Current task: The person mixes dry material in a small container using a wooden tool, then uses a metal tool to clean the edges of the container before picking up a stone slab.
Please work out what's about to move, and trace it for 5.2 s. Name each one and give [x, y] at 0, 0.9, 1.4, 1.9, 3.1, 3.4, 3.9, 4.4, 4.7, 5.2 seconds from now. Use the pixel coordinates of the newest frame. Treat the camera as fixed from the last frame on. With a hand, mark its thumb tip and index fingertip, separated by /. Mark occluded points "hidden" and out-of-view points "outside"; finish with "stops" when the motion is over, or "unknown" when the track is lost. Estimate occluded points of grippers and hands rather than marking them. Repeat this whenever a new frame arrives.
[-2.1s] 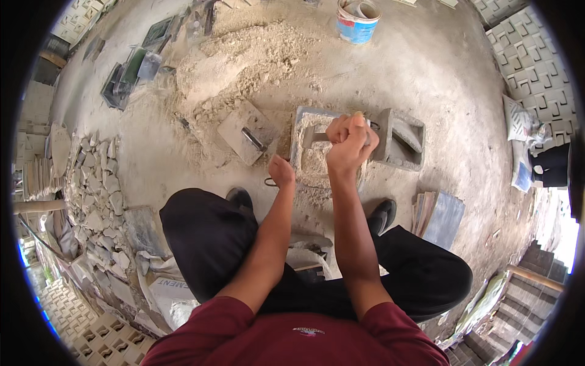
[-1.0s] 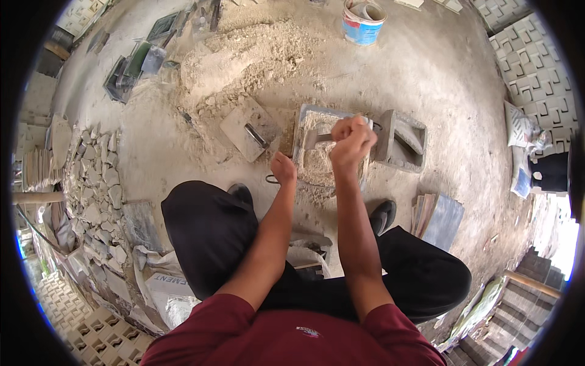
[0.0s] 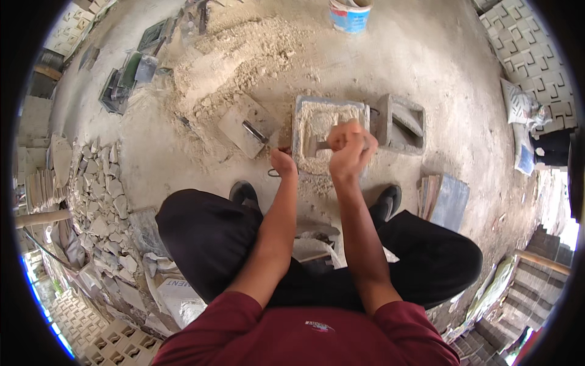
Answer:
metal tamping tool with flat square head: [335, 145] [338, 158] [344, 153] [331, 157] [334, 115] [359, 120] [382, 123] [406, 126] [403, 132] [406, 131]
left hand: [274, 151]/[287, 150] [269, 151]/[283, 147] [271, 143]/[295, 143] [273, 145]/[296, 144] [281, 143]/[290, 150] [292, 144]/[297, 151] [363, 131]/[355, 131] [405, 137]/[398, 133] [351, 168]/[348, 171] [279, 283]/[268, 289]
right hand: [349, 127]/[338, 151] [350, 139]/[342, 161] [394, 135]/[364, 145] [347, 137]/[332, 159] [330, 94]/[329, 117] [372, 94]/[373, 119] [422, 166]/[416, 165] [410, 165]/[401, 164] [406, 172]/[389, 176] [329, 278]/[348, 267]

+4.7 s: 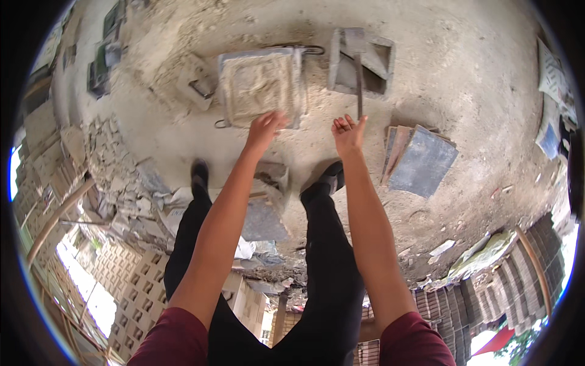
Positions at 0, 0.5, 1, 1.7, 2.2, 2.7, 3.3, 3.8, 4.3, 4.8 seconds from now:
metal tamping tool with flat square head: [358, 70] [363, 69] [363, 69] [363, 69] [363, 69] [363, 69] [363, 69] [363, 69] [356, 61] [338, 64]
dark grey square slab: [261, 220] [261, 220] [256, 212] [260, 206] [258, 224] [265, 224] [256, 231] [256, 231] hidden hidden
left hand: [281, 116]/[284, 116] [242, 211]/[238, 214] [236, 202]/[229, 200] [225, 178]/[237, 176] [232, 202]/[241, 200] [236, 206]/[239, 201] [189, 217]/[195, 207] [206, 113]/[209, 109] [224, 85]/[229, 82] [230, 75]/[234, 74]
right hand: [365, 115]/[346, 116] [280, 212]/[302, 202] [279, 209]/[296, 207] [286, 189]/[290, 188] [283, 215]/[291, 204] [286, 214]/[302, 204] [334, 216]/[348, 206] [354, 104]/[376, 103] [357, 84]/[370, 84] [375, 41]/[370, 54]

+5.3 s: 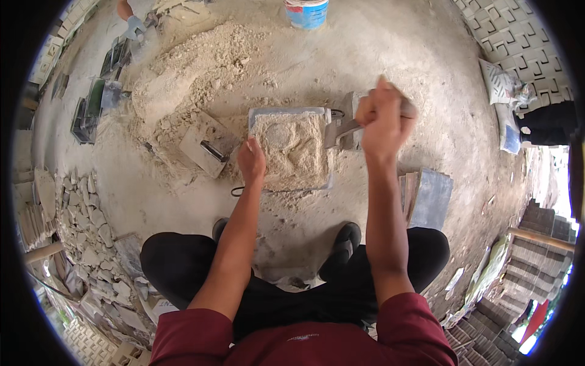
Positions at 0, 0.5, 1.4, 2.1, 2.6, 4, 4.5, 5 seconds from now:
metal tamping tool with flat square head: [356, 124] [343, 147] [334, 158] [351, 167] [347, 164] [354, 170] [356, 161] [346, 160]
right hand: [374, 84]/[376, 120] [343, 124]/[345, 151] [326, 142]/[332, 162] [342, 147]/[339, 168] [358, 140]/[347, 167] [369, 150]/[357, 170] [370, 136]/[357, 159] [358, 134]/[348, 159]

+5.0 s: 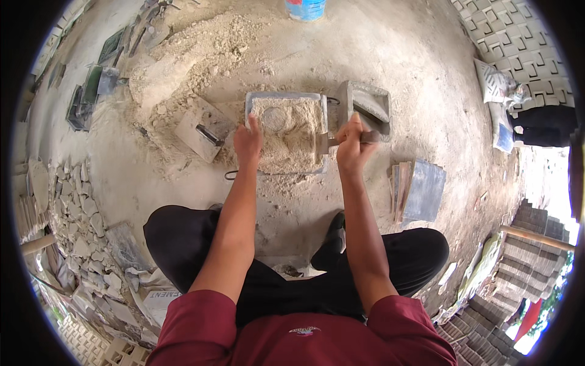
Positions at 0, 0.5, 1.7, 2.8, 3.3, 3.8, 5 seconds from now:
metal tamping tool with flat square head: [344, 140] [343, 150] [350, 154] [339, 129] [343, 126] [340, 120] [341, 96]
right hand: [356, 116]/[346, 139] [359, 127]/[346, 149] [367, 135]/[361, 157] [349, 105]/[343, 130] [357, 102]/[347, 124] [353, 101]/[342, 121] [344, 71]/[346, 97]

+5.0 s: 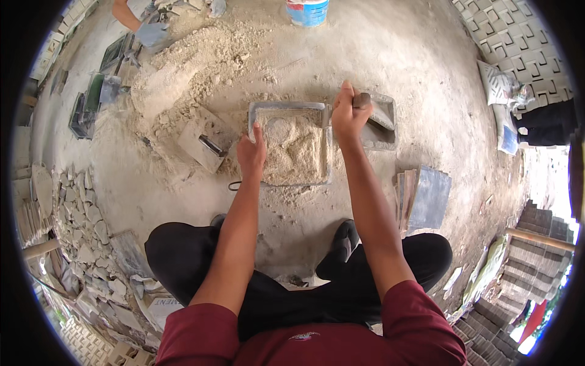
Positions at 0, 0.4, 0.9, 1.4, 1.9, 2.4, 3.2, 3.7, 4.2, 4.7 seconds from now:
metal tamping tool with flat square head: [343, 108] [347, 107] [348, 107] [347, 125] [353, 140] [354, 145] [345, 159] [359, 167] [360, 175] [346, 180]
left hand: [258, 127]/[250, 141] [256, 126]/[249, 142] [256, 127]/[249, 144] [256, 127]/[249, 142] [257, 127]/[248, 143] [258, 127]/[249, 142] [258, 129]/[250, 143] [258, 155]/[250, 158] [259, 153]/[252, 159] [257, 148]/[250, 156]
right hand: [345, 83]/[347, 109] [347, 79]/[343, 103] [350, 79]/[345, 103] [348, 100]/[345, 126] [349, 114]/[341, 137] [361, 120]/[351, 142] [347, 138]/[341, 158] [379, 138]/[367, 168] [381, 152]/[369, 174] [362, 157]/[350, 178]

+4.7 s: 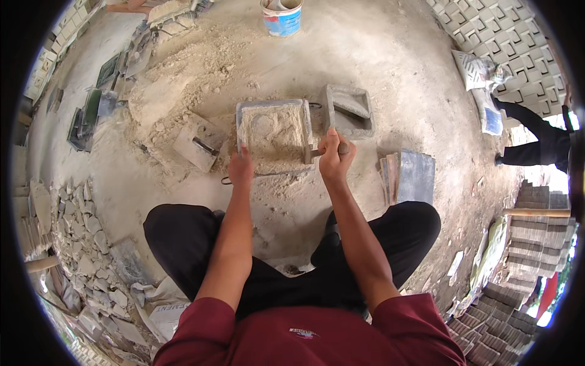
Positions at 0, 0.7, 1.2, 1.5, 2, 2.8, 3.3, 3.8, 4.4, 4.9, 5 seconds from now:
metal tamping tool with flat square head: [323, 152] [330, 146] [316, 150] [315, 151] [311, 159] [301, 154] [292, 152] [307, 157] [311, 158] [282, 158] [282, 157]
left hand: [245, 143]/[240, 153] [236, 141]/[242, 156] [236, 141]/[244, 160] [236, 142]/[236, 150] [233, 143]/[240, 159] [218, 152]/[235, 161] [223, 149]/[238, 160] [225, 148]/[238, 158] [224, 148]/[238, 159] [222, 147]/[236, 154] [222, 152]/[243, 152]
right hand: [334, 129]/[327, 150] [355, 118]/[345, 139] [322, 127]/[319, 149] [330, 126]/[327, 147] [328, 134]/[327, 155] [317, 129]/[314, 152] [299, 128]/[297, 149] [319, 132]/[315, 153] [326, 132]/[324, 152] [285, 138]/[288, 157] [290, 131]/[291, 153]

